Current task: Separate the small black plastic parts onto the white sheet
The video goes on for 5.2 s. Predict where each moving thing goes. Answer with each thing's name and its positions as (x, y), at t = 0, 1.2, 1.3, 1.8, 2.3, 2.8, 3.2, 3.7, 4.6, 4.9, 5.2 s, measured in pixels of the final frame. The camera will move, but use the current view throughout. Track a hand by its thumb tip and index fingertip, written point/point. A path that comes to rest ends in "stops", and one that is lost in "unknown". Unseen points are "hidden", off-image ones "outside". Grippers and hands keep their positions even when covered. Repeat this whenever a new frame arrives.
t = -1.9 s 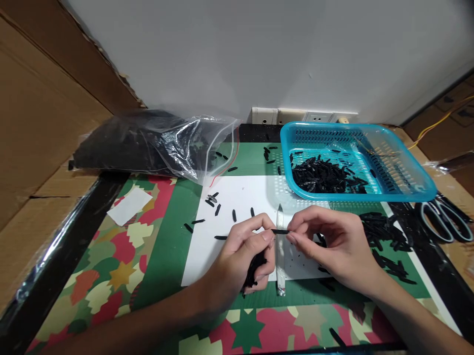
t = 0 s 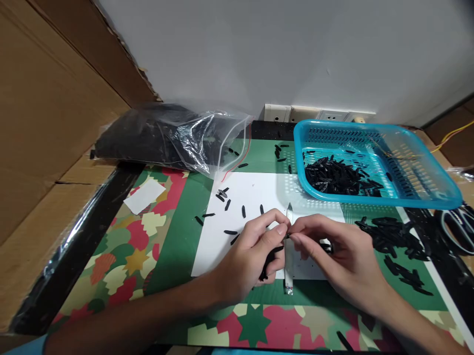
left hand: (289, 221)/(287, 237) (291, 225)/(280, 249) (291, 224)/(279, 249) (286, 223)/(277, 248) (286, 222)/(276, 248) (287, 220)/(277, 248) (285, 222)/(277, 247) (287, 222)/(278, 247) (287, 219)/(276, 251) stops
right hand: (293, 235)/(290, 242) (301, 229)/(299, 236) (299, 229)/(298, 236) (300, 232)/(296, 230) (300, 232)/(298, 232) (301, 228)/(300, 235) (300, 230)/(298, 234) (300, 230)/(298, 234) (298, 229)/(297, 241) stops

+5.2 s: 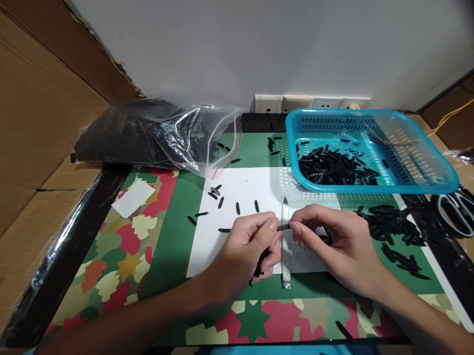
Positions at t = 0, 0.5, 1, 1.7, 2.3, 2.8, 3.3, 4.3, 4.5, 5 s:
handful of small black plastic parts: (261, 262) (260, 268) (261, 259) (265, 256) (264, 256) (260, 256) (260, 257) (248, 256) (250, 258) (254, 263)
small black plastic part: (284, 228) (284, 229) (304, 218) hidden hidden hidden hidden hidden hidden hidden
small black plastic part: hidden hidden hidden hidden (276, 235) (283, 215) (283, 217) (272, 222) (273, 225) (274, 231)
left hand: (283, 216)/(269, 247) (288, 219)/(272, 249) (279, 214)/(273, 242) (271, 208)/(281, 219) (272, 209)/(276, 227) (277, 212)/(274, 231) (278, 211)/(274, 233) (270, 208)/(263, 235) unknown
right hand: (294, 225)/(292, 238) (292, 231)/(291, 239) (312, 222)/(310, 231) (277, 249)/(274, 255) (286, 228)/(286, 238) (292, 216)/(289, 219) (292, 223)/(285, 225) (284, 227)/(277, 235) unknown

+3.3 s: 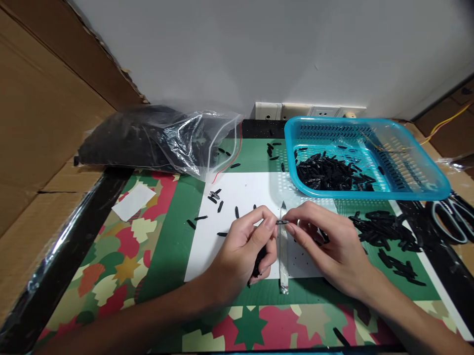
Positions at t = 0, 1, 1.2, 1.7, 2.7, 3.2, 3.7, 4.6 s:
handful of small black plastic parts: (258, 261) (247, 260) (249, 262) (252, 267) (266, 278) (269, 278) (270, 281) (271, 285)
small black plastic part: (281, 222) (271, 227) (271, 229) (272, 235) (286, 235) (287, 234) (291, 236) (294, 238)
left hand: (276, 216)/(273, 238) (269, 212)/(262, 239) unknown
right hand: (290, 227)/(283, 229) (282, 232)/(275, 239) unknown

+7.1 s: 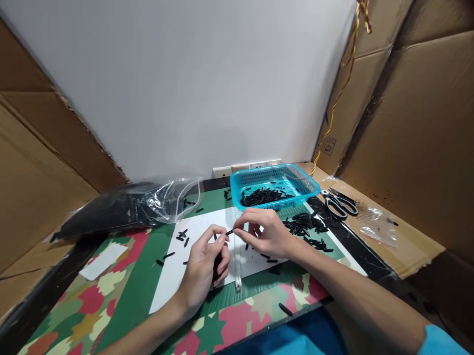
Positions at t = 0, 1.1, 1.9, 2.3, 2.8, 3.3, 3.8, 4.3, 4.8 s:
left hand: (226, 231)/(225, 241) (219, 222)/(227, 230) (227, 229)/(225, 244) stops
right hand: (234, 232)/(236, 236) (222, 250)/(219, 255) (234, 236)/(235, 239) stops

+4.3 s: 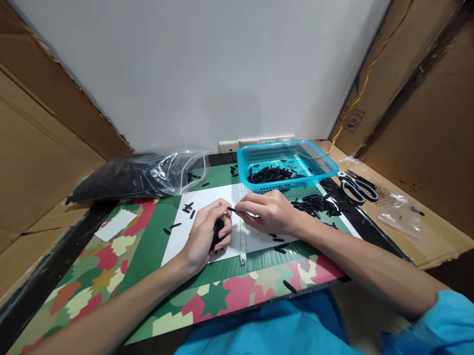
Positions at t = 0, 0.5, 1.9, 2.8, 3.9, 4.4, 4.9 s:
handful of small black plastic parts: (217, 233) (216, 234) (214, 235) (212, 239) (212, 240) (212, 241) (218, 245)

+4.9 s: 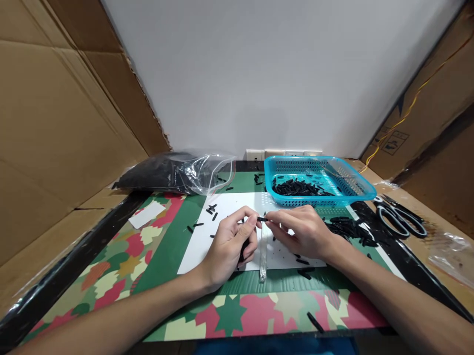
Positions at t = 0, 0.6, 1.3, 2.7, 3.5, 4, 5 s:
right hand: (270, 224)/(267, 227) (270, 227)/(267, 232) (269, 228)/(267, 232) (261, 228)/(264, 228) (268, 224)/(268, 224) (266, 221)/(270, 217) (267, 226)/(270, 228)

